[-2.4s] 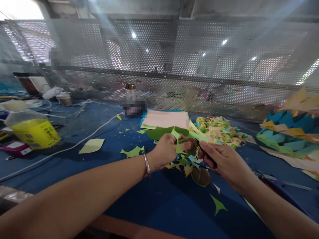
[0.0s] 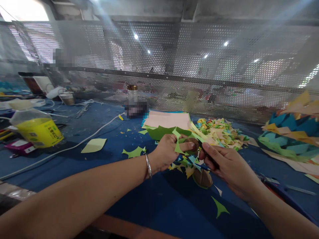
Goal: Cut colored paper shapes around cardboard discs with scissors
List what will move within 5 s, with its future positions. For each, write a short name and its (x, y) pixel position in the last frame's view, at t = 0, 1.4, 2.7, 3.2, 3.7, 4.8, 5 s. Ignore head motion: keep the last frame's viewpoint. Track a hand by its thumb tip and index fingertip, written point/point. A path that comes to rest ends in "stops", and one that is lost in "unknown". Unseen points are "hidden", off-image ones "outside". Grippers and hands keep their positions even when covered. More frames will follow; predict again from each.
left hand: (202, 146)/(196, 146) (201, 149)/(198, 147) (202, 150)/(196, 148) (201, 149)/(194, 145) (203, 151)/(195, 146) stops
right hand: (199, 144)/(199, 160) (201, 144)/(202, 162) (201, 143)/(202, 161) (202, 144)/(203, 162) (202, 144)/(204, 162) stops

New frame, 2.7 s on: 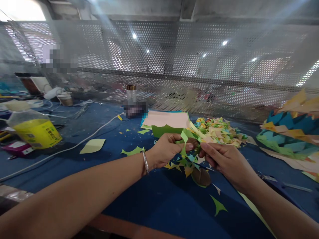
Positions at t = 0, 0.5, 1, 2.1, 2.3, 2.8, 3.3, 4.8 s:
left hand: (201, 149)/(194, 147) (199, 148)/(192, 144) (201, 151)/(194, 145) (202, 152)/(196, 147) (200, 152)/(196, 147) (198, 152)/(194, 149) (195, 150)/(191, 151) (191, 153)/(189, 155)
right hand: (200, 143)/(201, 160) (200, 143)/(201, 161) (200, 143)/(202, 161) (199, 144)/(202, 162) (199, 145)/(203, 163) (199, 145)/(203, 163) (198, 146)/(207, 165) (193, 149)/(204, 165)

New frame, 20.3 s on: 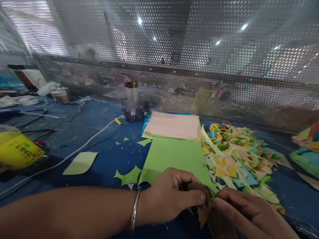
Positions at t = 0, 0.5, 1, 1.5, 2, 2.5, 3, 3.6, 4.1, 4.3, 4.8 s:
green paper sheet: (175, 158) (176, 160) (177, 166) (177, 168) (177, 173) stops
small dark scissors: (217, 196) (218, 195) (223, 186) (226, 188) (223, 191) (221, 197) (214, 204) (218, 198) (220, 199) stops
small brown cardboard disc: (200, 194) (201, 198) (201, 213) (203, 219) (193, 217) (182, 224) (187, 223) (184, 218) (172, 213) (168, 209) (164, 223)
left hand: (223, 214)/(207, 205) (220, 214)/(206, 205) (196, 225)/(206, 217) (200, 228)/(204, 222) (202, 220)/(187, 236) (190, 218)/(163, 226) (190, 238)/(173, 238) (192, 238)/(181, 216) (174, 224)/(172, 209) (169, 214)/(167, 208) (158, 233)/(164, 223)
right hand: (213, 201)/(217, 220) (214, 199)/(219, 219) (216, 190)/(220, 203) (216, 191)/(219, 201) (211, 195)/(220, 206) (208, 201)/(223, 214) (202, 206)/(218, 219) (207, 202)/(213, 203) (208, 203)/(221, 212) (208, 204)/(221, 212) (208, 204)/(223, 213)

